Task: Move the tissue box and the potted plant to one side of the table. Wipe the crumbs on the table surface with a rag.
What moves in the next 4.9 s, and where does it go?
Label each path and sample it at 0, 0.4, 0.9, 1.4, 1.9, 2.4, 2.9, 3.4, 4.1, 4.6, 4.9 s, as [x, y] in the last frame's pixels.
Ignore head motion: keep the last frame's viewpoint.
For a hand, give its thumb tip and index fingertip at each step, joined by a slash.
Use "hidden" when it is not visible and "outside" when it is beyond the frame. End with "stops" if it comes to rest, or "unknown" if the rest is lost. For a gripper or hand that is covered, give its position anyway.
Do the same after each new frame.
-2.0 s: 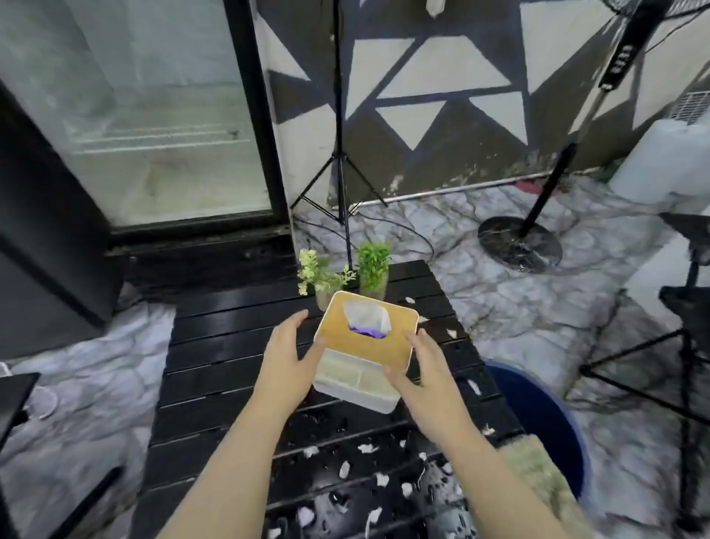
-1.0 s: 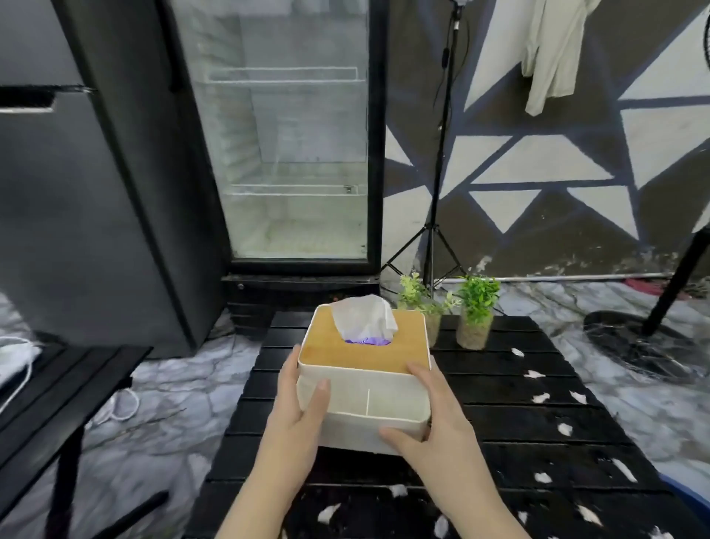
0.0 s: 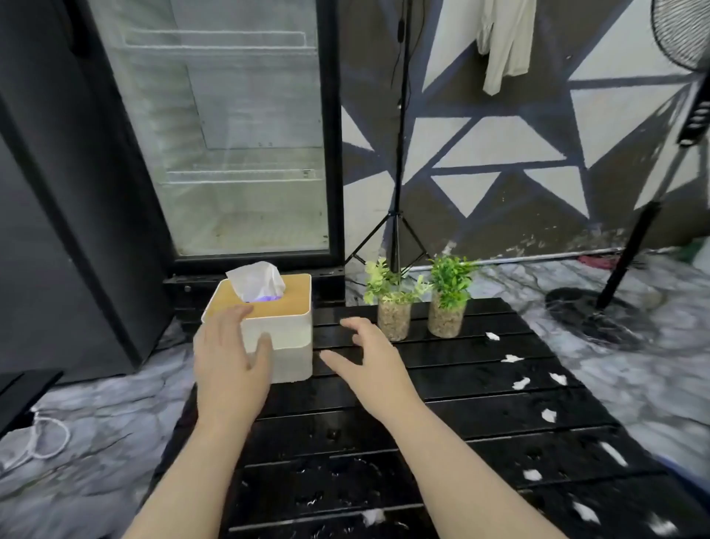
pale green potted plant: [394, 306] [394, 306] [394, 306] [348, 314] stops
dark green potted plant: [448, 299] [448, 299] [443, 297] [390, 308] stops
white paper crumbs: [549, 445] [549, 445] [549, 445] [549, 445] [549, 445] [549, 445] [549, 445] [549, 445] [549, 445] outside outside
left hand: [262, 333]/[250, 307] [416, 322]/[377, 302] [411, 303]/[390, 292] [367, 315]/[345, 304] [364, 340]/[334, 328] outside outside outside outside outside outside
right hand: [322, 351]/[338, 318] [445, 309]/[474, 296] [431, 302]/[453, 280] [378, 319]/[397, 291] [441, 341]/[462, 310] outside outside outside outside outside outside

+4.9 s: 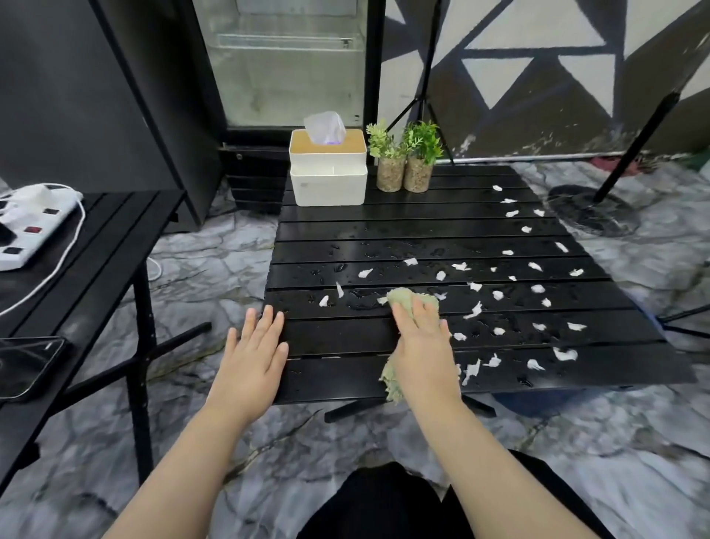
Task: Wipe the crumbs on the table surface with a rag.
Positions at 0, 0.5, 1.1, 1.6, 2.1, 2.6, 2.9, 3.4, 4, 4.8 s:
light green rag: [406, 336] [407, 337] [393, 289] [360, 290] [338, 246] [441, 242] [351, 245] [378, 204] [467, 215] [382, 224]
white paper crumbs: [494, 311] [495, 309] [494, 302] [495, 300] [492, 289] [526, 298] [498, 295] [501, 277] [488, 306] [503, 279]
left hand: [281, 341]/[277, 308] [284, 323]/[279, 293] [279, 300]/[278, 273] [279, 299]/[277, 272] [302, 260]/[298, 238] [301, 261]/[298, 239] [302, 262]/[299, 240] [311, 234]/[307, 215] [313, 241]/[310, 220] [299, 253]/[293, 230]
right hand: [409, 337]/[396, 291] [414, 332]/[399, 287] [385, 294]/[380, 257] [353, 298]/[344, 257] [332, 243]/[326, 210] [435, 237]/[434, 210] [325, 246]/[325, 226] [380, 220]/[364, 189] [466, 222]/[459, 196] [382, 239]/[370, 209]

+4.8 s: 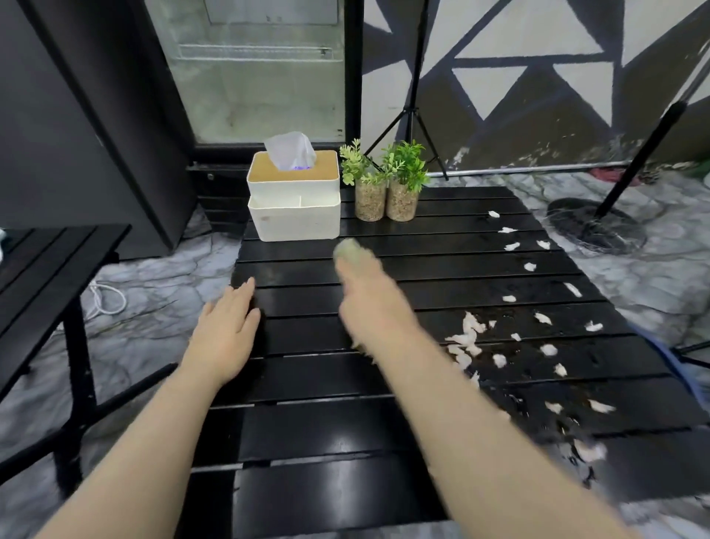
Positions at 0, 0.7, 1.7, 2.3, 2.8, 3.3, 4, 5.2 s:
light green rag: [354, 272] [333, 331] [434, 426] [465, 427] [483, 402] [560, 447] [569, 447] [484, 322]
white paper crumbs: [505, 345] [501, 377] [517, 388] [558, 398] [565, 381] [536, 361] [575, 356] [556, 341]
left hand: [253, 308]/[248, 277] [214, 414]/[213, 369] [202, 453]/[203, 402] [363, 419]/[352, 374] [362, 417]/[353, 373] [450, 401]/[433, 360] [405, 347]/[396, 316] [376, 311]/[369, 282]
right hand: [353, 293]/[338, 255] [331, 364]/[317, 306] [402, 458]/[386, 408] [435, 461]/[419, 409] [506, 442]/[474, 381] [638, 478]/[582, 447] [561, 508]/[515, 458] [454, 325]/[435, 301]

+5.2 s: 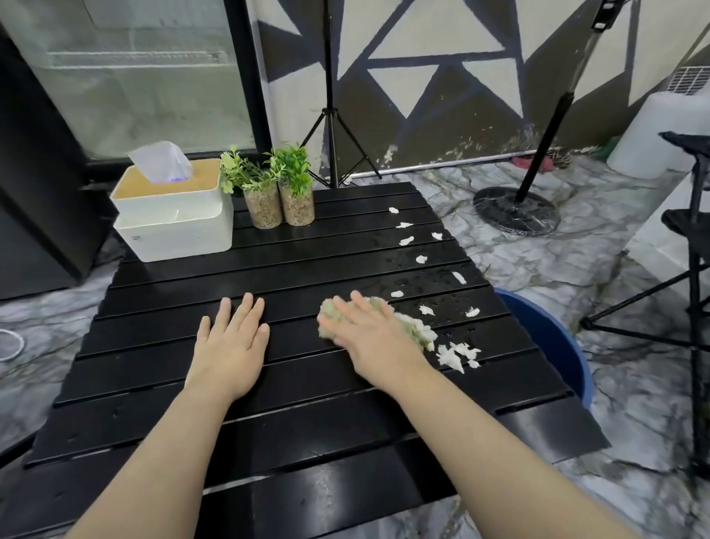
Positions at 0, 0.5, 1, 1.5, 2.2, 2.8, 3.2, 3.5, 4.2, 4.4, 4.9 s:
light green rag: [368, 322] [342, 334] [394, 418] [449, 385] [435, 369] [426, 358] [427, 351] [446, 216] [382, 214] [382, 253] [364, 203]
white paper crumbs: [433, 333] [416, 318] [423, 311] [428, 308] [417, 290] [417, 290] [417, 290] [417, 290] [414, 312] [414, 299] [388, 289]
left hand: [259, 325]/[255, 295] [261, 324]/[256, 293] [270, 309]/[267, 289] [332, 305]/[324, 283] [333, 306]/[325, 282] [332, 306]/[324, 281] [331, 293]/[323, 273] [332, 261]/[323, 241] [335, 262]/[327, 238] [334, 261]/[326, 237] [331, 261]/[318, 236]
right hand: [338, 329]/[320, 306] [320, 345]/[302, 321] [431, 426]/[374, 413] [459, 388]/[433, 364] [440, 385]/[409, 374] [419, 403]/[390, 368] [418, 360]/[399, 346] [428, 208]/[419, 191] [375, 218]/[367, 205] [382, 267]/[361, 254] [350, 203]/[353, 191]

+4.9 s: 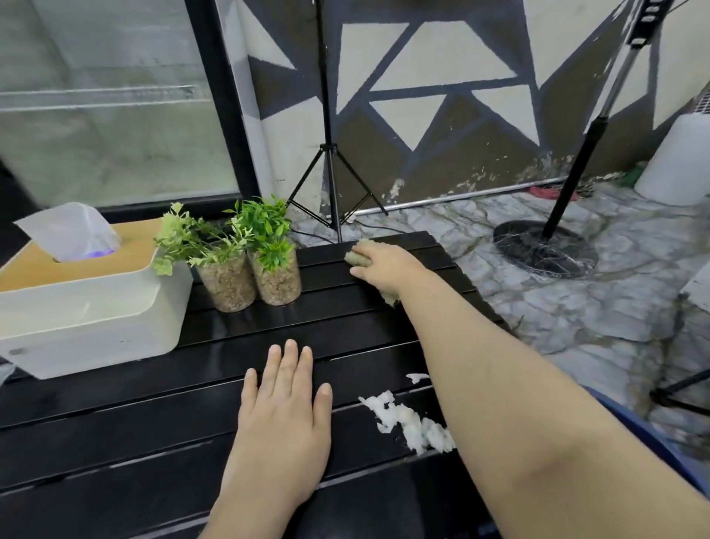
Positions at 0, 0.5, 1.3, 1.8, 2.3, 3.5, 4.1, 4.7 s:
light green rag: [369, 264] [419, 350] [454, 393] [475, 379] [474, 330] outside [419, 472] [456, 450]
white paper crumbs: [413, 422] [413, 422] [465, 449] [481, 474] outside outside [563, 529] [602, 508]
left hand: [320, 377]/[302, 331] [318, 378]/[301, 334] [322, 377]/[320, 338] [330, 459]/[321, 399] [310, 463]/[300, 406] [248, 499]/[257, 440] [254, 501]/[253, 436] [353, 515]/[333, 443]
right hand: [351, 266]/[354, 249] [406, 348]/[369, 334] [451, 419]/[418, 391] [447, 385]/[435, 341] [455, 324]/[422, 293] outside [395, 507]/[388, 448] [442, 500]/[414, 449]

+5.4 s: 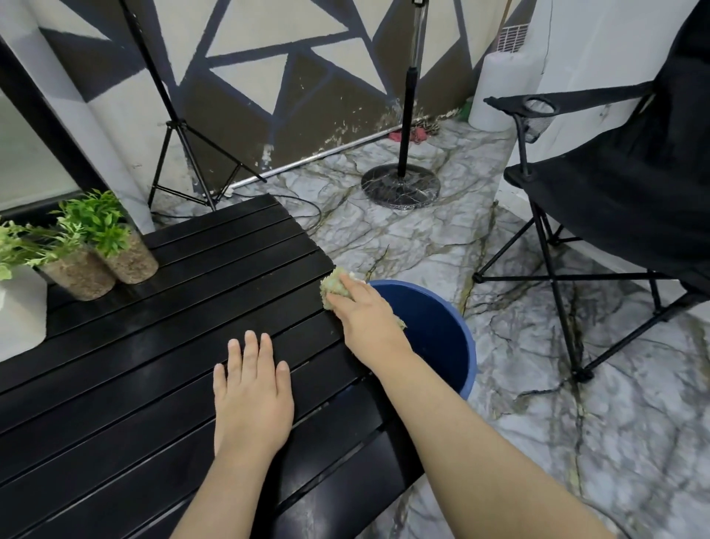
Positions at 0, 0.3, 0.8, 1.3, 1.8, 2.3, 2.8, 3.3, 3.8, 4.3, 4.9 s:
light green rag: [349, 296] [302, 327] [333, 295] [377, 292] [382, 330] [427, 343] [421, 385] [259, 491] [193, 525] outside [167, 436]
left hand: [277, 361]/[257, 329] [277, 362]/[260, 330] [276, 360]/[258, 328] [262, 385]/[249, 352] [257, 433]/[237, 391] [223, 452]/[213, 408] outside/[179, 492] outside outside outside outside
right hand: [342, 311]/[329, 292] [286, 356]/[276, 334] [329, 318]/[321, 294] [375, 306]/[370, 285] [379, 334]/[374, 310] [420, 352]/[415, 327] [415, 399]/[414, 372] outside/[258, 491] outside/[193, 515] outside/[45, 509] [171, 479]/[159, 445]

